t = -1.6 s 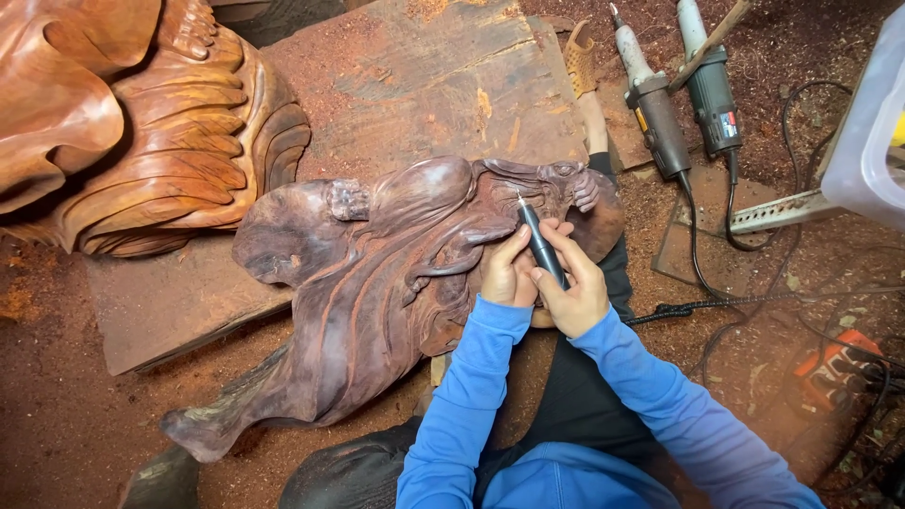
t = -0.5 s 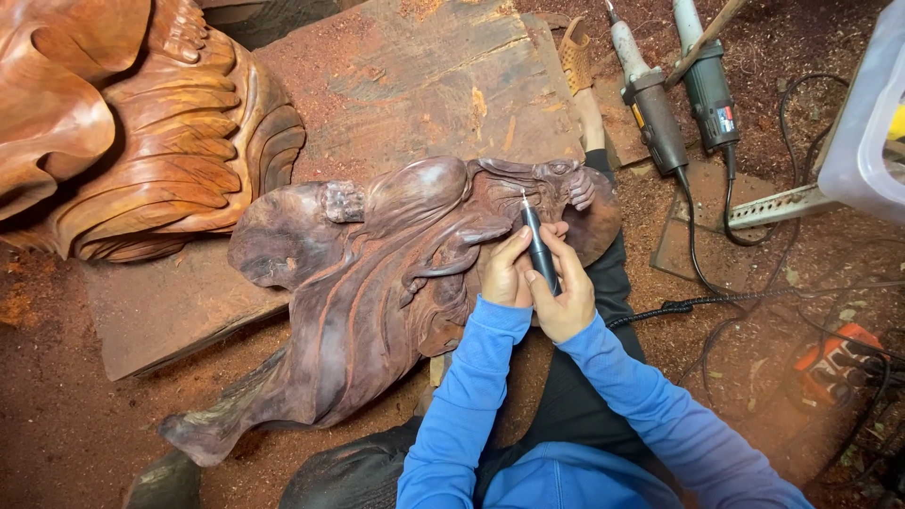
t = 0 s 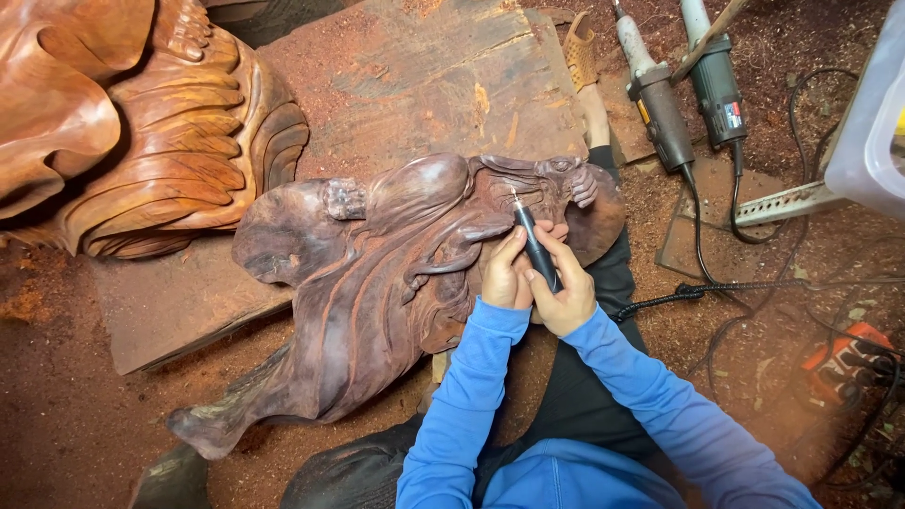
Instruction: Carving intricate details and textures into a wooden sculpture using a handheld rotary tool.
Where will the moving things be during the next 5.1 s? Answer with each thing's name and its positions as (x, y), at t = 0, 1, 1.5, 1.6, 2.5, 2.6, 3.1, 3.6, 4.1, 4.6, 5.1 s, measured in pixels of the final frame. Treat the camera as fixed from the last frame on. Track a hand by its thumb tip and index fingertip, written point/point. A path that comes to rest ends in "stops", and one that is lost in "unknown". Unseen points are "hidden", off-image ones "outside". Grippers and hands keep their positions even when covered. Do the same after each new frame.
slim black rotary carving tool: (536, 245) (536, 231) (537, 231) (536, 230) (530, 227) (535, 230) (528, 224) (526, 233) (524, 232) (526, 234) (534, 237)
right hand: (532, 271)/(540, 229) (533, 256)/(534, 217) (537, 257)/(539, 218) (535, 258)/(538, 220) (540, 250)/(529, 210) (545, 251)/(537, 212) (535, 247)/(525, 207) (534, 256)/(533, 216) (529, 257)/(531, 219) (527, 258)/(530, 222) (534, 262)/(542, 227)

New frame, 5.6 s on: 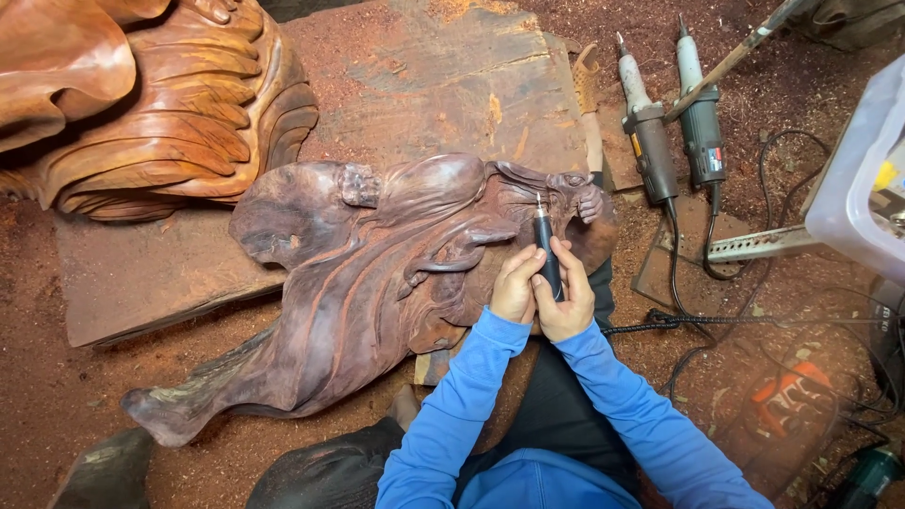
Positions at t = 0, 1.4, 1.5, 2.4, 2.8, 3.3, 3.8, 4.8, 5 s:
slim black rotary carving tool: (546, 250) (560, 273) (560, 274) (562, 277) (551, 263) (580, 305) (561, 266) (566, 278) (556, 278)
left hand: (558, 243)/(557, 236) (558, 245)/(568, 242) (559, 245)/(567, 241) (555, 258)/(564, 249) (535, 240)/(554, 235) (571, 290)/(581, 284) (560, 264)/(561, 260) (555, 293)/(548, 283) (549, 299)/(549, 275)
right hand: (537, 273)/(553, 239) (550, 298)/(561, 255) (548, 299)/(562, 253) (560, 302)/(570, 262) (548, 281)/(548, 244) (580, 320)/(584, 284) (565, 287)/(558, 259) (565, 296)/(567, 263) (553, 298)/(562, 264)

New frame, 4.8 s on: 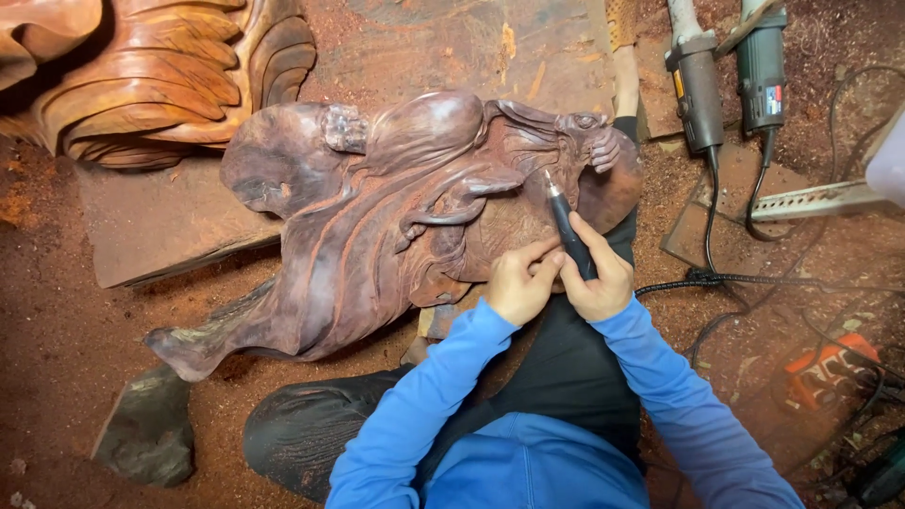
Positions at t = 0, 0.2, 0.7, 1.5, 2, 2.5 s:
slim black rotary carving tool: (568, 230) (559, 231) (551, 223) (554, 215) (555, 217) (555, 224)
left hand: (559, 247)/(553, 237) (547, 254)/(548, 227) (538, 254)/(548, 218) (541, 248)/(554, 210) (545, 249)/(552, 212) (543, 253)/(549, 216)
right hand: (568, 250)/(570, 214) (555, 252)/(564, 216) (550, 243)/(550, 210) (555, 235)/(554, 199) (555, 236)/(554, 201) (555, 239)/(549, 204)

